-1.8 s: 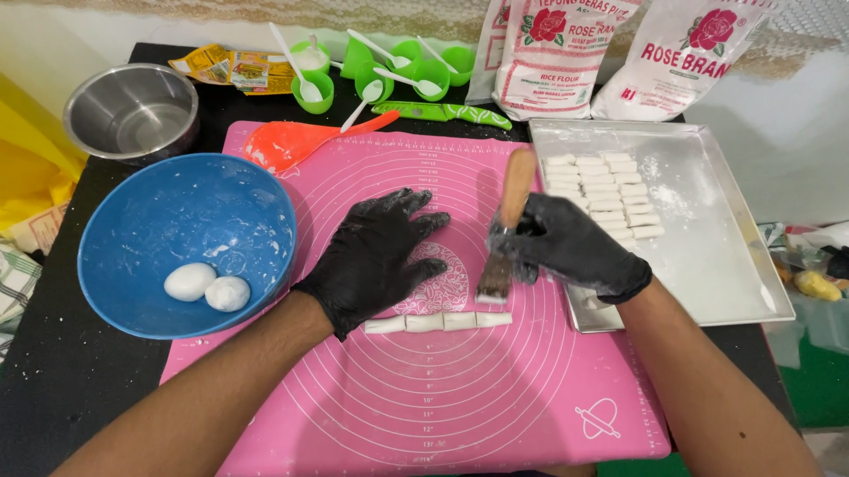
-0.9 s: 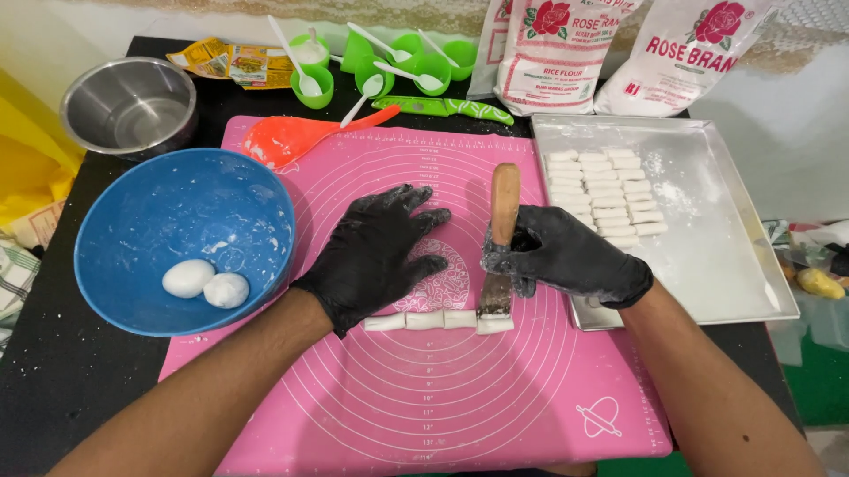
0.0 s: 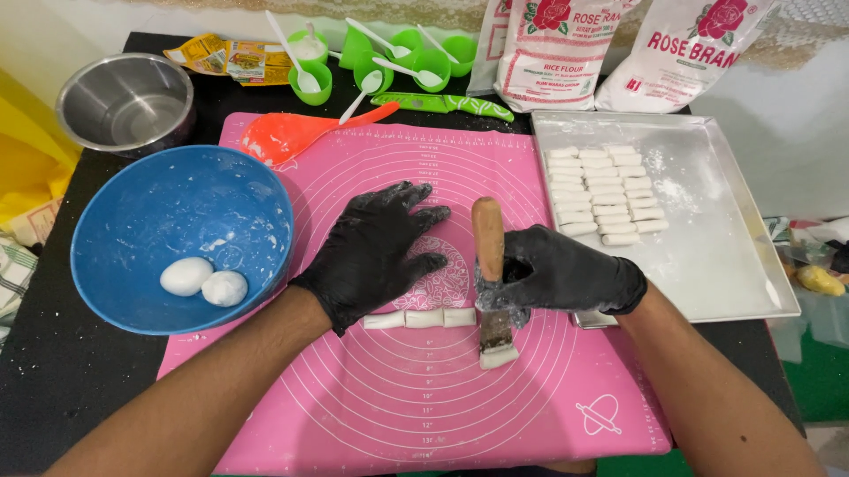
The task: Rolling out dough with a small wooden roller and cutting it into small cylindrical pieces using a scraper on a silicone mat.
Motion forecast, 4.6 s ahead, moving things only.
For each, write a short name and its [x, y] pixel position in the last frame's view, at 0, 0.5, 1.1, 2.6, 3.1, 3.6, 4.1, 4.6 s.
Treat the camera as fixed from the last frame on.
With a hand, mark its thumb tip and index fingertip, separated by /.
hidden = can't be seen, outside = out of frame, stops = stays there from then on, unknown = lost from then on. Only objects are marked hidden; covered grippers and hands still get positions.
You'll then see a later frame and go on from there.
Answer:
wooden-handled metal scraper: [492, 277] [507, 272] [510, 287] [530, 213] [530, 212] [536, 211] [535, 258] [556, 277]
small white dough cylinder: [499, 358] [522, 376] stops
left hand: [441, 259]/[440, 213] [441, 260]/[441, 214] [440, 261]/[441, 214] [441, 260]/[442, 213] [441, 259]/[442, 213] [448, 252]/[449, 218] [515, 382]/[528, 355] [503, 436]/[543, 383]
right hand: [490, 293]/[483, 273] [505, 292]/[499, 281] [512, 298]/[504, 283] [518, 232]/[517, 217] [519, 232]/[517, 214] [535, 204]/[534, 214] [534, 264]/[528, 261] [553, 291]/[558, 303]

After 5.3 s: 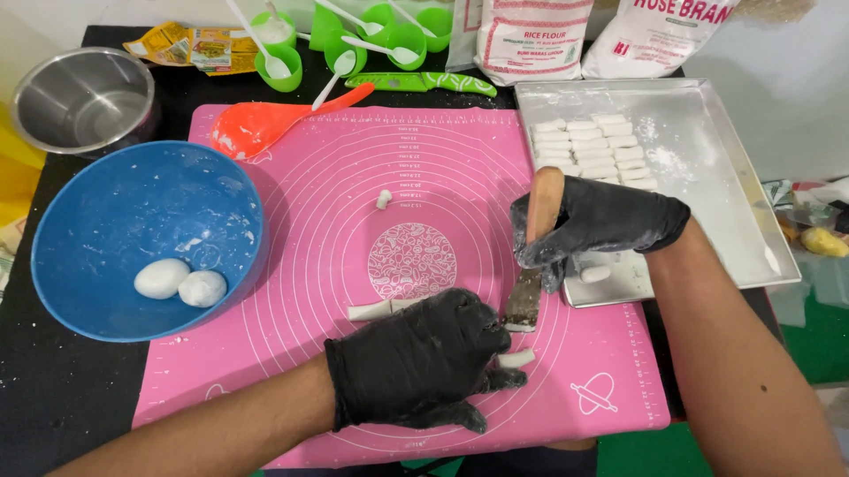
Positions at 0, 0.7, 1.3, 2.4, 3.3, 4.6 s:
wooden-handled metal scraper: [536, 249] [522, 276] [520, 233] [495, 283] [531, 166] [524, 182]
small white dough cylinder: [515, 359] [518, 364] [498, 322] [494, 369] [467, 243] [414, 201]
left hand: [490, 436]/[519, 373] [496, 419]/[503, 371] [495, 352]/[482, 334] [491, 381]/[471, 375] [461, 255]/[464, 202] [419, 197]/[419, 190]
right hand: [519, 268]/[532, 283] [522, 293]/[521, 305] [513, 238]/[515, 241] [492, 297]/[488, 299] [532, 151]/[518, 166] [488, 193]/[509, 150]

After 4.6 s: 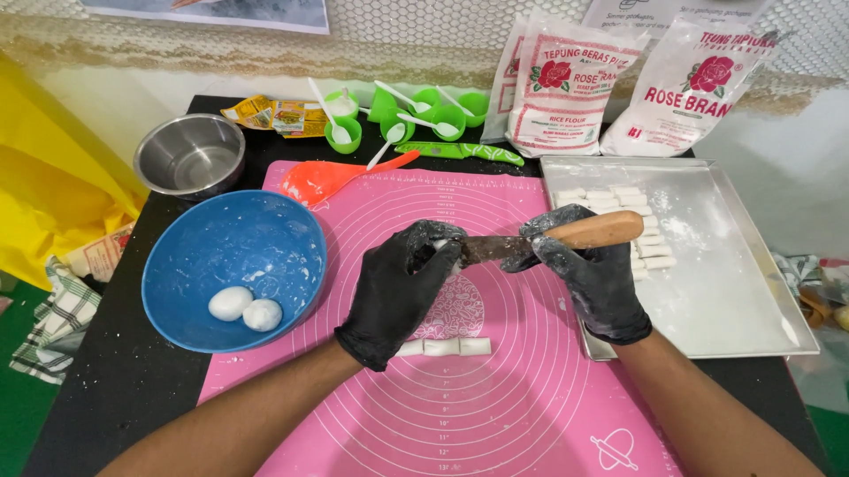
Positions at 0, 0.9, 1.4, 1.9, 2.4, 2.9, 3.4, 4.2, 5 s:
wooden-handled metal scraper: [547, 240] [548, 241] [544, 245] [543, 245] [539, 245] [565, 208] [525, 243] [513, 262] [513, 247]
small white dough cylinder: [448, 250] [445, 250] [440, 253] [443, 253] [440, 259] [448, 259] [451, 254] [453, 252] [470, 262]
left hand: [455, 247]/[455, 242] [462, 249]/[462, 243] [458, 253]/[463, 244] [459, 259]/[460, 235] [456, 261]/[461, 235] [466, 249]/[467, 241] [459, 243]/[465, 238] [469, 250]/[466, 233] [469, 263]/[476, 232]
right hand: [514, 248]/[534, 212] [514, 249]/[534, 215] [520, 253]/[538, 221] [516, 251]/[534, 218] [519, 246]/[537, 213] [575, 192]/[566, 194] [516, 241]/[536, 203] [512, 255]/[518, 223] [479, 277]/[481, 254]

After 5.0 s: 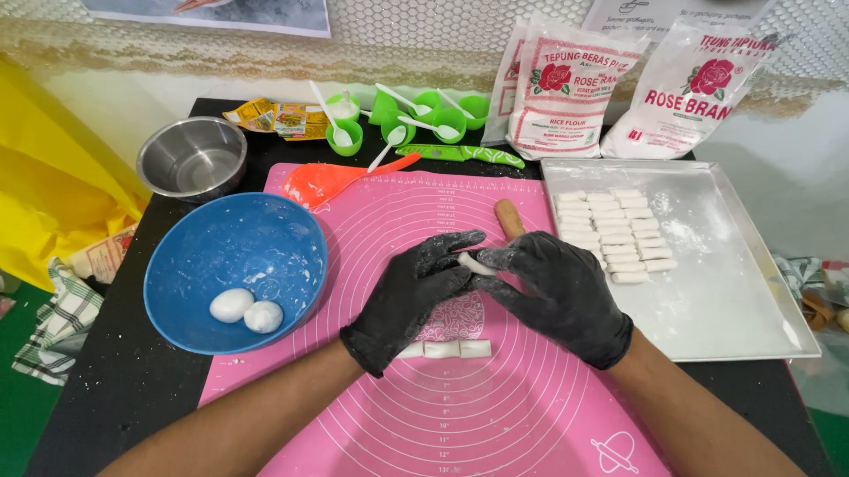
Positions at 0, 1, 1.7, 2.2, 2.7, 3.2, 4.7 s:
small white dough cylinder: [476, 265] [491, 266] [498, 283] [473, 253] [475, 258] [478, 266] [489, 273]
right hand: [485, 279]/[487, 257] [484, 270]/[487, 248] [481, 291]/[484, 267] [489, 263]/[499, 243] [491, 265]/[501, 245] [490, 272]/[495, 258] [478, 285]/[484, 254]

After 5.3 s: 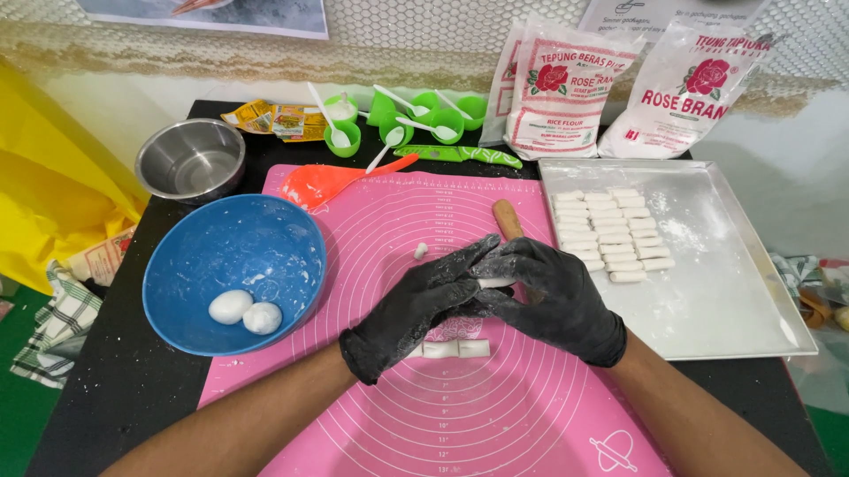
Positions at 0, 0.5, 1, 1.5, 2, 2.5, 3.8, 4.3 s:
small white dough cylinder: [495, 282] [492, 282] [490, 278] [485, 276] [495, 285] [486, 276] [463, 264] [455, 256]
left hand: [481, 291]/[496, 247] [473, 277]/[489, 240] [477, 272]/[482, 236] [470, 268]/[476, 237] [485, 286]/[490, 248] [473, 271]/[479, 240] [478, 265]/[475, 238] [472, 253]/[471, 242]
right hand: [476, 292]/[482, 269] [470, 295]/[482, 264] [475, 290]/[482, 266] [474, 289]/[480, 262] [478, 292]/[483, 272] [477, 285]/[482, 263] [481, 277]/[487, 253] [478, 277]/[482, 256]

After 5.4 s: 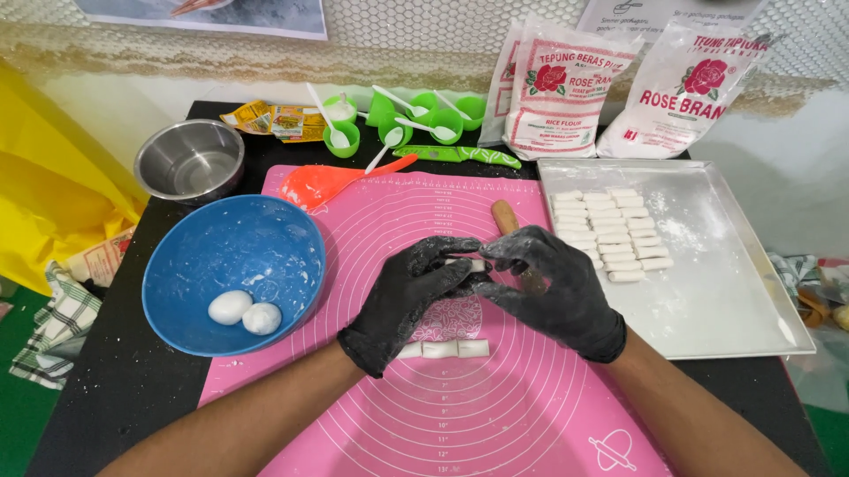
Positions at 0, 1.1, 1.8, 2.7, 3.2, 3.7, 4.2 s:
small white dough cylinder: [466, 265] [489, 278] [492, 282] [493, 282] [487, 280] stops
left hand: [471, 262]/[476, 244] [463, 274]/[491, 240] [475, 286]/[496, 243] [479, 287]/[497, 247] [466, 271]/[489, 239] [464, 269]/[484, 242] [462, 260]/[484, 235]
right hand: [478, 280]/[487, 250] [477, 288]/[482, 264] stops

